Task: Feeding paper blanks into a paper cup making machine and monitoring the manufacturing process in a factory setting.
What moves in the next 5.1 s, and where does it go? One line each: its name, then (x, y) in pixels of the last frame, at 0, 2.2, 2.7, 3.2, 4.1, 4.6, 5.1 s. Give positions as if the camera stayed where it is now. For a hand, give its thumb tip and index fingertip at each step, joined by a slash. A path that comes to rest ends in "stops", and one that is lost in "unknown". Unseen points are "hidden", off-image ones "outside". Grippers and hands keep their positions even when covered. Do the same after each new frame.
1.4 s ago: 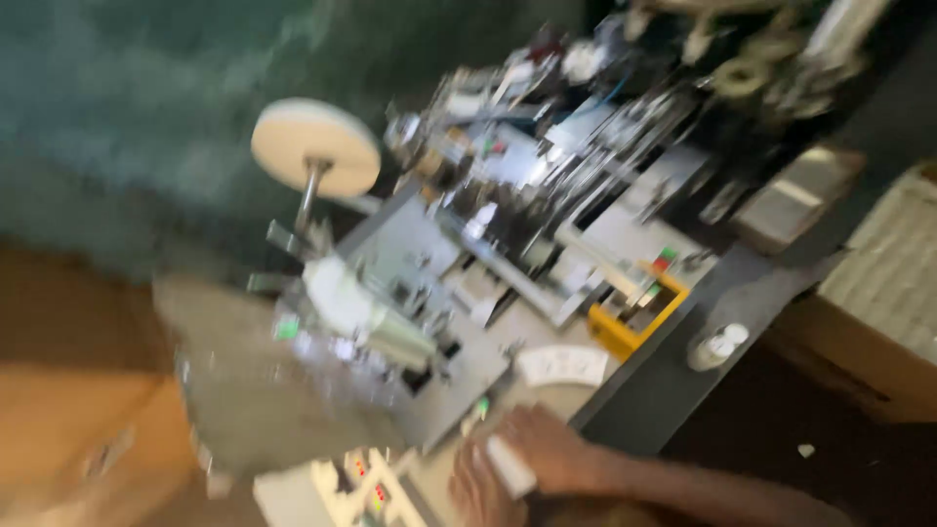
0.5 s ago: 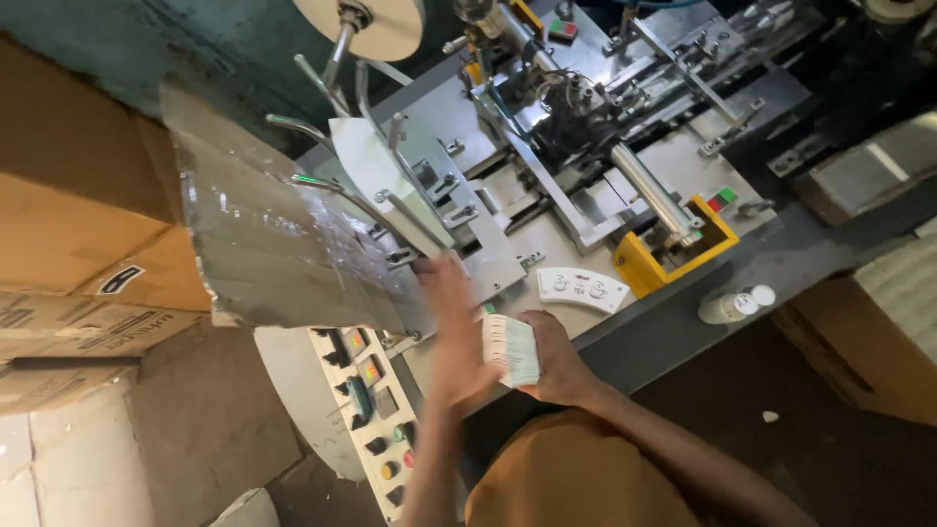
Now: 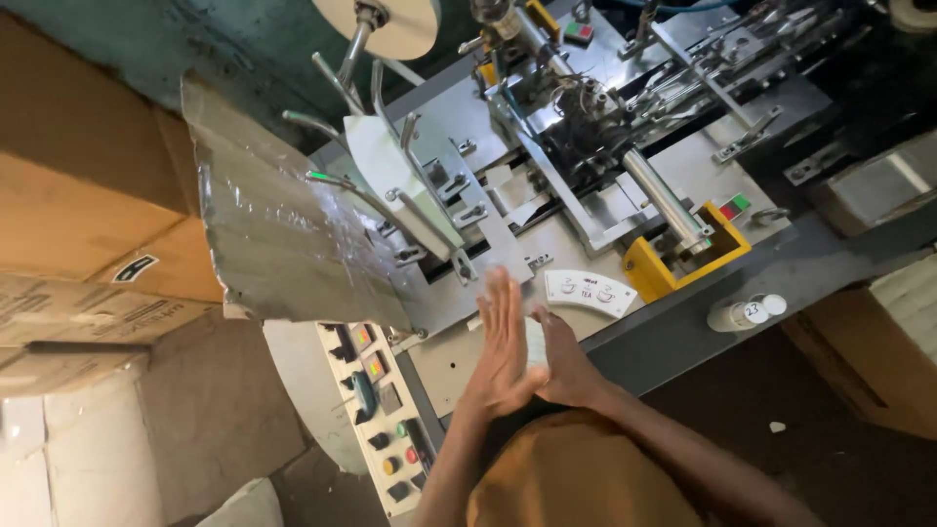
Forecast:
thick stack of paper cup blanks: (534, 344) hidden hidden (561, 415) (531, 345) (536, 360) (518, 350)

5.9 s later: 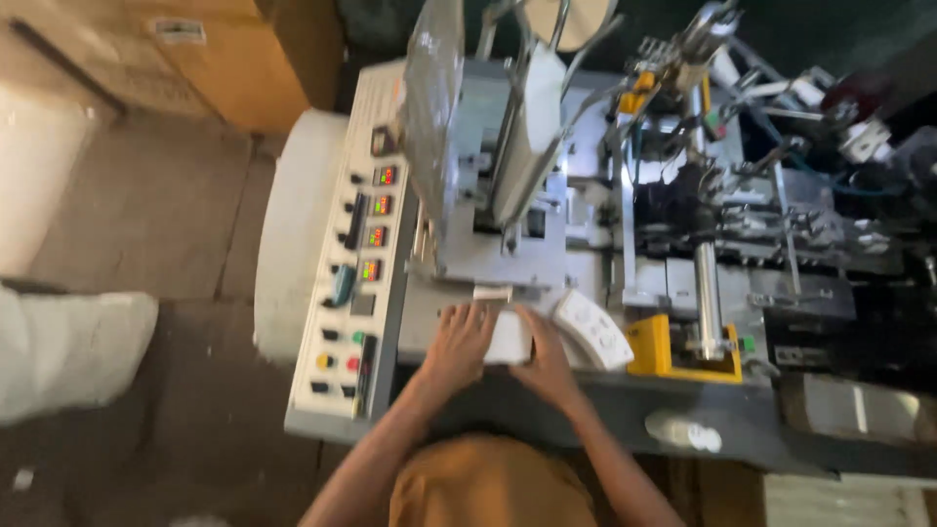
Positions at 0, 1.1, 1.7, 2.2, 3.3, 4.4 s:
thick stack of paper cup blanks: (505, 337) (490, 351) (499, 358) (623, 194) (551, 120) (566, 99)
left hand: (474, 360)/(491, 317) (471, 360)/(484, 315) (479, 375)/(490, 328) (576, 250)/(577, 158) (495, 56)/(539, 77) (556, 98)/(512, 43)
right hand: (512, 371)/(523, 313) (490, 379)/(524, 324) (517, 397)/(571, 329) (598, 257)/(677, 215) (556, 203)/(562, 199) (601, 154)/(598, 145)

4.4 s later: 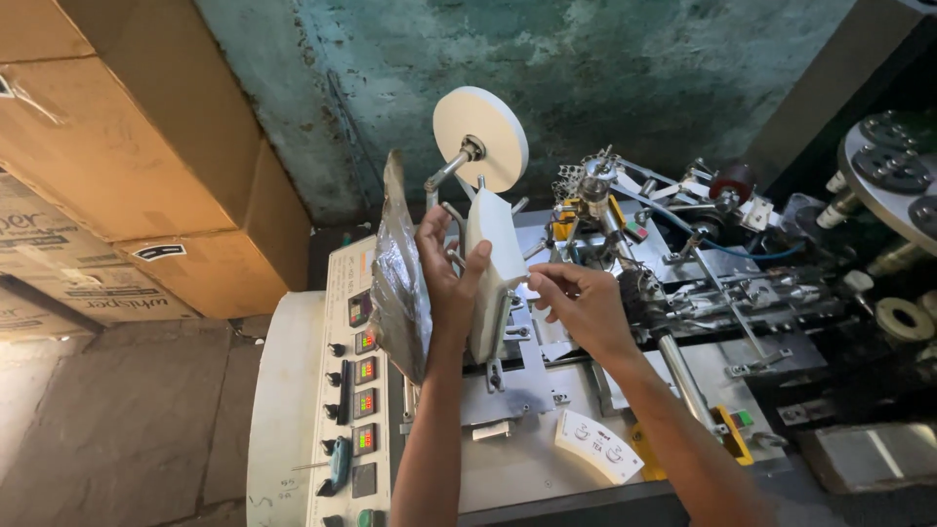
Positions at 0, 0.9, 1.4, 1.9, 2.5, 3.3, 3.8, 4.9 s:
thin bunch of printed cup blanks: hidden (539, 208) (550, 470) (540, 504) (569, 388) hidden hidden hidden
thin bunch of printed cup blanks: hidden hidden hidden hidden hidden hidden (609, 459) (554, 491)
left hand: (485, 245)/(440, 210) (475, 262)/(435, 225) (558, 504)/(540, 426) outside/(548, 479) (525, 524)/(483, 450) (524, 423)/(488, 373) (554, 332)/(508, 281) (559, 515)/(540, 448)
right hand: (535, 280)/(531, 272) (557, 270)/(558, 273) (597, 501)/(607, 501) outside/(583, 522) (591, 450)/(585, 448) (557, 294)/(560, 304) (615, 484)/(624, 465) outside/(570, 477)

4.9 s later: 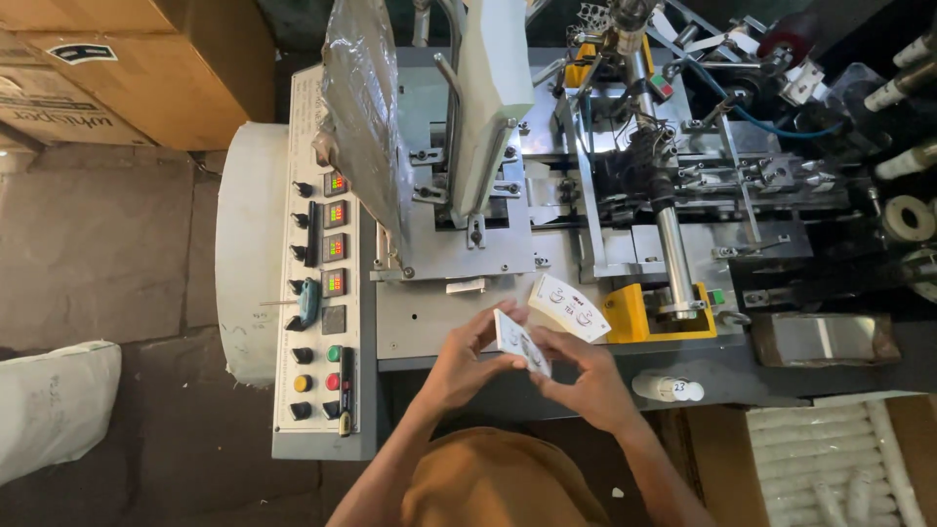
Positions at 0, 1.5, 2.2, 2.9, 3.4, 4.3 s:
thin bunch of printed cup blanks: (520, 343) (475, 335) hidden hidden hidden hidden
thin bunch of printed cup blanks: hidden (568, 300) (475, 333) (465, 336) (466, 336) hidden
thin bunch of printed cup blanks: hidden hidden hidden (556, 305) (530, 321) (468, 337)
left hand: (521, 364)/(511, 303) (477, 344)/(468, 317) (487, 340)/(483, 315) (443, 357)/(441, 305) (516, 354)/(499, 306) (449, 353)/(446, 313)
right hand: (537, 379)/(537, 332) (578, 329)/(587, 314) (504, 358)/(515, 346) (528, 340)/(537, 316) (564, 350)/(568, 318) (485, 360)/(491, 345)

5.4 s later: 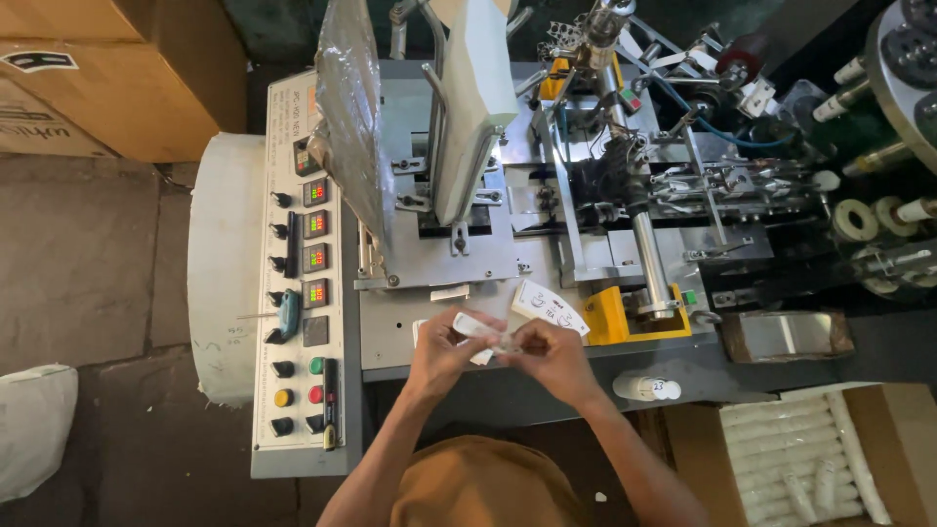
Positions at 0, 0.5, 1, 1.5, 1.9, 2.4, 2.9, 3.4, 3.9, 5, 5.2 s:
thin bunch of printed cup blanks: (480, 331) (455, 341) (469, 343) hidden hidden hidden hidden hidden hidden hidden hidden
thin bunch of printed cup blanks: hidden hidden (559, 298) (487, 338) (457, 333) (459, 342) (425, 342) hidden hidden hidden hidden
thin bunch of printed cup blanks: hidden hidden hidden hidden hidden (543, 310) (499, 338) (485, 329) (472, 341) hidden hidden
thin bunch of printed cup blanks: hidden hidden hidden hidden hidden hidden hidden hidden (567, 311) (487, 317) (456, 313)
left hand: (493, 341)/(491, 317) (434, 359)/(435, 315) (473, 347)/(459, 301) (499, 351)/(496, 316) (458, 355)/(442, 293) (439, 359)/(434, 308) (509, 359)/(501, 307) (478, 337)/(467, 294) (454, 363)/(453, 306) (489, 328)/(481, 303) (440, 320)/(429, 284)
right hand: (503, 361)/(506, 340) (471, 362)/(475, 343) (563, 334)/(571, 318) (499, 378)/(493, 343) (479, 360)/(485, 340) (548, 338)/(552, 323) (516, 377)/(511, 331) (495, 356)/(502, 334) (542, 343)/(549, 326) (502, 354)/(514, 344) (492, 361)/(501, 334)

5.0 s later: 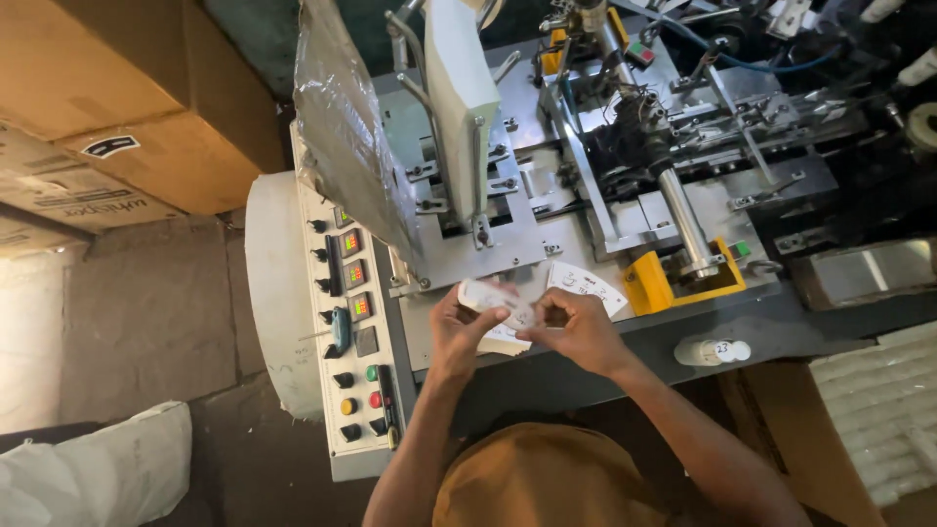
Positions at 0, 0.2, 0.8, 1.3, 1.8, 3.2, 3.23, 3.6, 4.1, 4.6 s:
thin bunch of printed cup blanks: (496, 303) (463, 305) (487, 324) (490, 323) (491, 328) hidden hidden hidden hidden hidden
thin bunch of printed cup blanks: hidden hidden hidden hidden (574, 277) (493, 325) (493, 328) (447, 323) hidden hidden
thin bunch of printed cup blanks: hidden hidden hidden hidden hidden (582, 274) (580, 277) (517, 317) (478, 304) (482, 317)
left hand: (504, 312)/(494, 289) (453, 315)/(437, 282) (496, 327)/(488, 306) (472, 344)/(468, 303) (516, 328)/(496, 287) (499, 331)/(478, 288) (504, 328)/(483, 287) (530, 331)/(517, 285) (471, 310)/(455, 275) (487, 327)/(474, 291)
right hand: (524, 335)/(536, 323) (516, 344)/(520, 316) (517, 348)/(532, 336) (511, 341)/(513, 322) (589, 307)/(597, 284) (594, 306)/(601, 294) (597, 304)/(604, 292) (535, 359)/(521, 321) (511, 340)/(515, 310) (506, 364)/(507, 325)

